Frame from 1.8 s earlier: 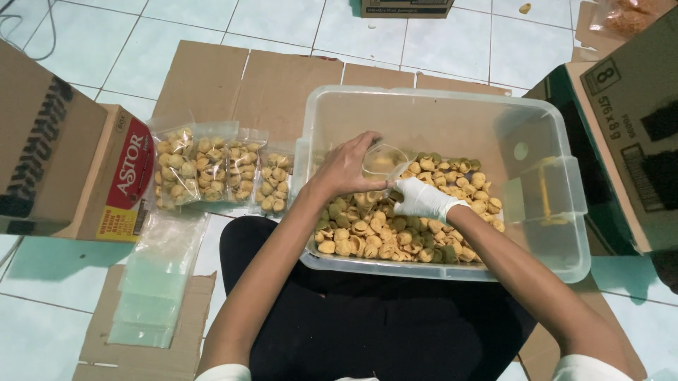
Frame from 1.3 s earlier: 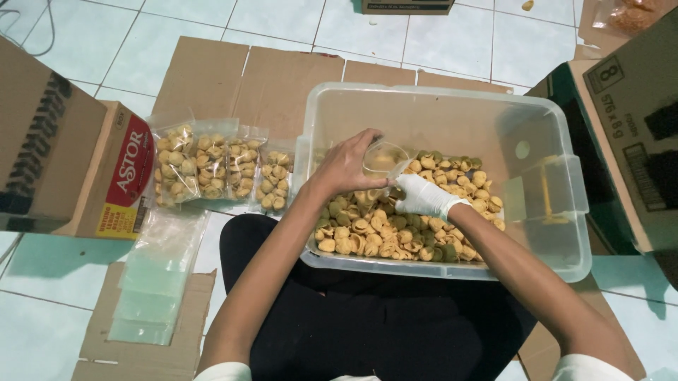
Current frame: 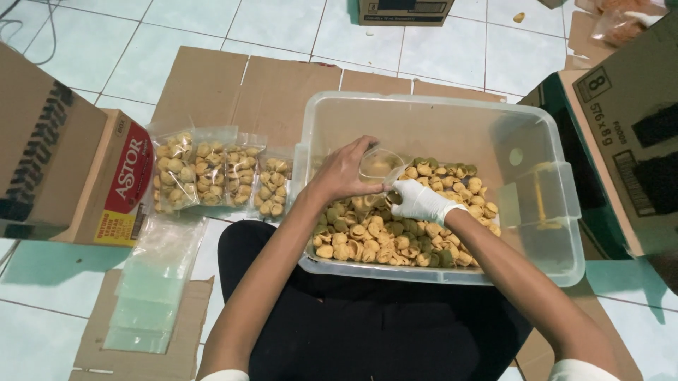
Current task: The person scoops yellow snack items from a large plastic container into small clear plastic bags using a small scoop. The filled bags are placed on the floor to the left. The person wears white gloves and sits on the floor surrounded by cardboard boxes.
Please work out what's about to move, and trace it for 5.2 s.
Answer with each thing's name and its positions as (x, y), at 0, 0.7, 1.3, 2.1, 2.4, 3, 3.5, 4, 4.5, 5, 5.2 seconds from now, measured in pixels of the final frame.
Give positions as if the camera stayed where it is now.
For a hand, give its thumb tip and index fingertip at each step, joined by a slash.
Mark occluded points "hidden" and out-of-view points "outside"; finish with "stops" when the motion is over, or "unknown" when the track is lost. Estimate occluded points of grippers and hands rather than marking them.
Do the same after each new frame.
handful of yellow snacks: hidden hidden hidden hidden hidden hidden hidden hidden hidden (432, 136) (393, 160)
right hand: (394, 212)/(394, 204) (389, 209)/(396, 191) (404, 153)/(426, 156) (394, 229)/(395, 205) (400, 241)/(388, 217) (397, 221)/(392, 205) (394, 221)/(389, 207) (396, 228)/(392, 210) (389, 216)/(397, 200) (415, 141)/(435, 142) (395, 171)/(398, 154)

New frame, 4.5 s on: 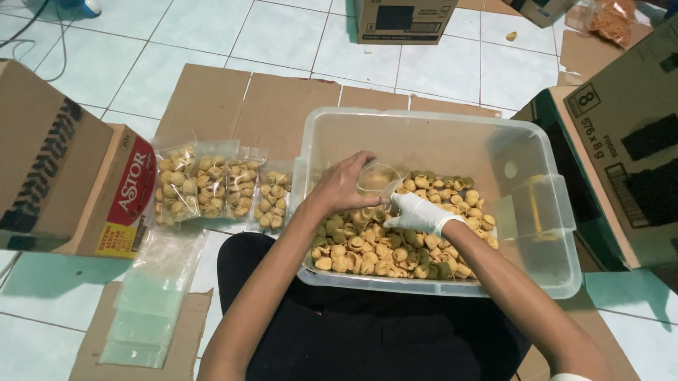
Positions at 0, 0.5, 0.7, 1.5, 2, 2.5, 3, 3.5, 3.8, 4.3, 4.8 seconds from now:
handful of yellow snacks: hidden (425, 152) (388, 175) hidden hidden hidden hidden hidden hidden hidden hidden
handful of yellow snacks: hidden hidden hidden hidden hidden (387, 252) (395, 226) (409, 207) (431, 174) hidden hidden
right hand: (386, 229)/(393, 214) (409, 156)/(428, 157) (391, 185)/(393, 169) (438, 262)/(449, 233) (427, 278)/(425, 250) (395, 259)/(382, 253) (395, 238)/(394, 226) (405, 223)/(403, 199) (419, 182)/(440, 173) (418, 180)/(418, 182) (403, 200)/(403, 196)

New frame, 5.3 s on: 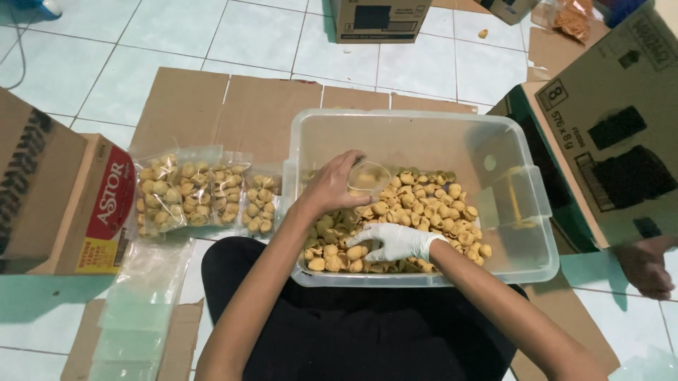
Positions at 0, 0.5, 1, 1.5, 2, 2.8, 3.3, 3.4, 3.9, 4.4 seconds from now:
handful of yellow snacks: (356, 252) (361, 254) (375, 237) (375, 239) (385, 221) (408, 184) hidden hidden hidden hidden
right hand: (369, 261)/(351, 245) (365, 266)/(356, 253) (372, 260)/(372, 242) (377, 258)/(368, 241) (374, 227)/(377, 210) (393, 179)/(404, 164) (379, 229)/(381, 223) (381, 254)/(379, 241) (389, 260)/(378, 242) (377, 224)/(387, 213)

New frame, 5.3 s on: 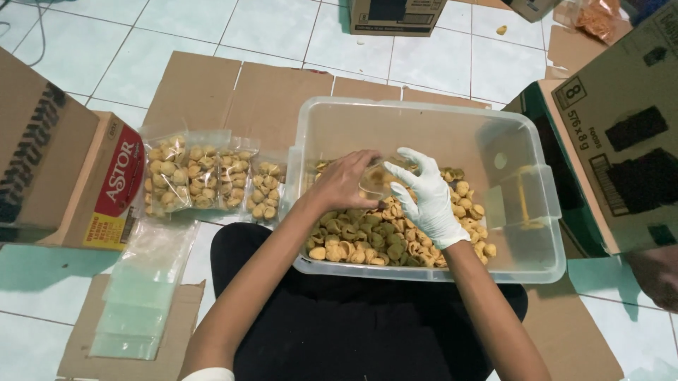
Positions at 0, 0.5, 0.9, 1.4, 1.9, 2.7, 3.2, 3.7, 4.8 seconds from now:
small clear plastic bag: (379, 180) (377, 177) (375, 173) (375, 173) (374, 173) (378, 183) (380, 182) (386, 185) (366, 204)
handful of yellow snacks: hidden hidden hidden hidden (381, 222) (398, 177) hidden hidden hidden
left hand: (375, 207)/(379, 158) (378, 195)/(373, 151) (376, 191)/(371, 150) (376, 191)/(370, 152) (375, 192)/(370, 150) (377, 206)/(382, 157) (381, 208)/(382, 156) (379, 211)/(388, 163) (381, 185)/(378, 180)
right hand: (394, 181)/(385, 162) (400, 192)/(398, 186) (387, 264)/(384, 241) (386, 268)/(386, 251) (380, 245)/(378, 224) (384, 186)/(404, 174) (392, 187)/(396, 186) (400, 180)/(393, 146) (400, 176)/(407, 178)

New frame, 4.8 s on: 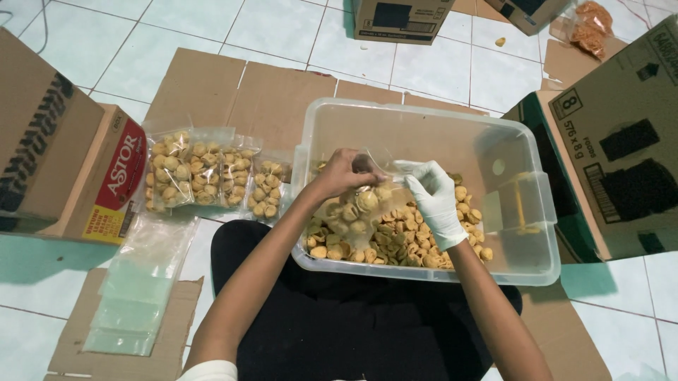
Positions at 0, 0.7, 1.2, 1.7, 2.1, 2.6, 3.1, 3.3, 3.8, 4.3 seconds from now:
small clear plastic bag: (366, 201) (375, 187) (375, 176) stops
left hand: (381, 183)/(377, 178) (384, 212)/(372, 134) (373, 191)/(375, 144) (376, 194)/(376, 146) (377, 193)/(376, 145) (381, 200)/(380, 147) stops
right hand: (401, 174)/(408, 176) (394, 180)/(397, 180) (403, 178)/(396, 174) (392, 261)/(386, 255) (390, 201)/(392, 188) (399, 178)/(401, 170) (417, 167)/(412, 159) (410, 177)/(408, 169) (389, 255)/(389, 232) (385, 261)/(376, 240)

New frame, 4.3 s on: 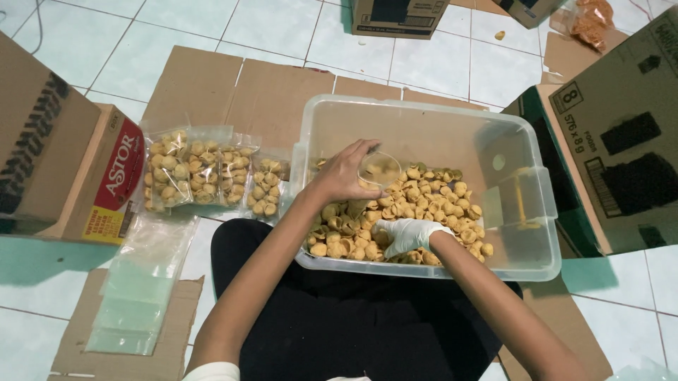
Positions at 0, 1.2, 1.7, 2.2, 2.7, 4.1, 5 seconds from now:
handful of yellow snacks: hidden hidden hidden (417, 163) (396, 167) hidden hidden
left hand: (381, 197)/(379, 146) (388, 186)/(387, 157) (386, 192)/(384, 155) (387, 192)/(382, 153) (386, 190)/(381, 153) (378, 194)/(379, 146) (379, 192)/(379, 144)
right hand: (387, 257)/(378, 237) (384, 249)/(379, 235) (394, 191)/(400, 169) (413, 172)/(423, 160) (396, 184)/(399, 165) (416, 169)/(414, 155) (382, 254)/(386, 242)

